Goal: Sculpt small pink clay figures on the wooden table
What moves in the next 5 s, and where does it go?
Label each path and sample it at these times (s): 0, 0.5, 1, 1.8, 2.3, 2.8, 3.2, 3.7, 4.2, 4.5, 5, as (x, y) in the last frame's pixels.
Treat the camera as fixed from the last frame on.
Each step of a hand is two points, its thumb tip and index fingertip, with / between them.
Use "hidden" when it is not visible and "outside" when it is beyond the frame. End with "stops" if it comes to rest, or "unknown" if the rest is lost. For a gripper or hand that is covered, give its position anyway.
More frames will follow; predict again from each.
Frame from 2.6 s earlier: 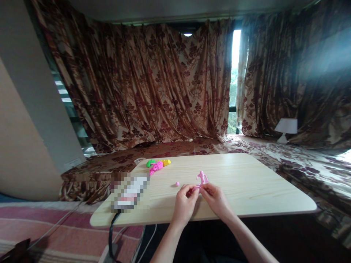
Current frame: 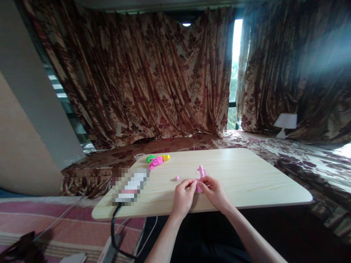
small flat pink clay piece: (199, 183) (198, 182) (199, 181) (199, 182) (200, 161) (200, 160) (201, 164) (202, 166) stops
left hand: (196, 182)/(198, 182) (199, 185)/(202, 184) (198, 183)/(200, 184) (198, 185)/(199, 185) (197, 163)/(198, 162) (198, 161)/(198, 157) (202, 170)/(194, 157) stops
right hand: (200, 182)/(198, 185) (200, 183)/(199, 184) (202, 181)/(200, 183) (200, 183)/(199, 184) (208, 161)/(205, 161) (203, 157)/(201, 157) (203, 158)/(200, 159) (203, 162)/(200, 162) (203, 164)/(201, 164) (203, 163)/(200, 162) (202, 163)/(199, 166)

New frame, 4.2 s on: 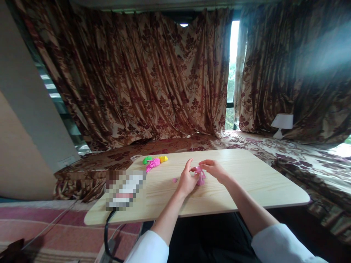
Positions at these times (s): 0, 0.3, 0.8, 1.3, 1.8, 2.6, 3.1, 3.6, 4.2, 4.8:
left hand: (200, 173)/(193, 158) (200, 173)/(193, 159) (200, 173)/(193, 159) (200, 173)/(193, 159) (199, 173)/(193, 159) (199, 174)/(194, 159) (199, 174)/(195, 161) (200, 173)/(200, 165) (199, 171)/(201, 171) (199, 171)/(201, 170)

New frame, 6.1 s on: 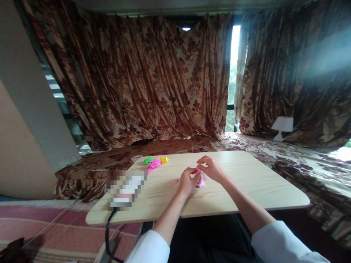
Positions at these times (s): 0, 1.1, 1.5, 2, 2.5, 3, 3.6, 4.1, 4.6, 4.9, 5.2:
left hand: (199, 173)/(201, 171) (197, 170)/(198, 165) (195, 172)/(198, 171) (195, 172)/(198, 171) (195, 172)/(198, 172) (191, 173)/(194, 172) (196, 188)/(200, 187) (196, 190)/(200, 188) (196, 189)/(199, 188) (196, 190)/(200, 187) (191, 176)/(193, 173)
right hand: (200, 165)/(196, 164) (205, 167)/(201, 168) (204, 172)/(201, 173) (205, 172)/(201, 171) (206, 173)/(201, 172) (202, 175)/(201, 166) (201, 180)/(198, 173) (201, 182)/(198, 175) (203, 183)/(198, 177) (207, 182)/(201, 172) (203, 177)/(201, 167)

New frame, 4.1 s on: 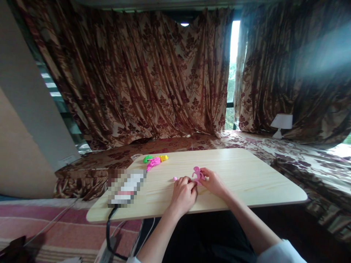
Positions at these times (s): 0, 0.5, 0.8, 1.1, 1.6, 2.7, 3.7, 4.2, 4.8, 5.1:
pink clay figure: (198, 176) (198, 176) (200, 174) (200, 174) (200, 175) (198, 173) (203, 179) (205, 179) (201, 177) (200, 173)
left hand: (196, 187)/(199, 185) (195, 187)/(199, 185) (195, 187)/(200, 185) (190, 173)/(193, 170) (196, 175)/(195, 165) (198, 172)/(194, 165) (200, 174)/(201, 173) (202, 174)/(202, 175) (200, 173)/(201, 172) (198, 173)/(199, 173)
right hand: (200, 179)/(197, 173) (203, 180)/(197, 174) (207, 180)/(201, 170) (202, 174)/(200, 165) (205, 173)/(201, 167) (208, 169)/(202, 170) (205, 170)/(201, 175) (203, 172)/(202, 175) (206, 171)/(203, 173) (203, 178)/(200, 170)

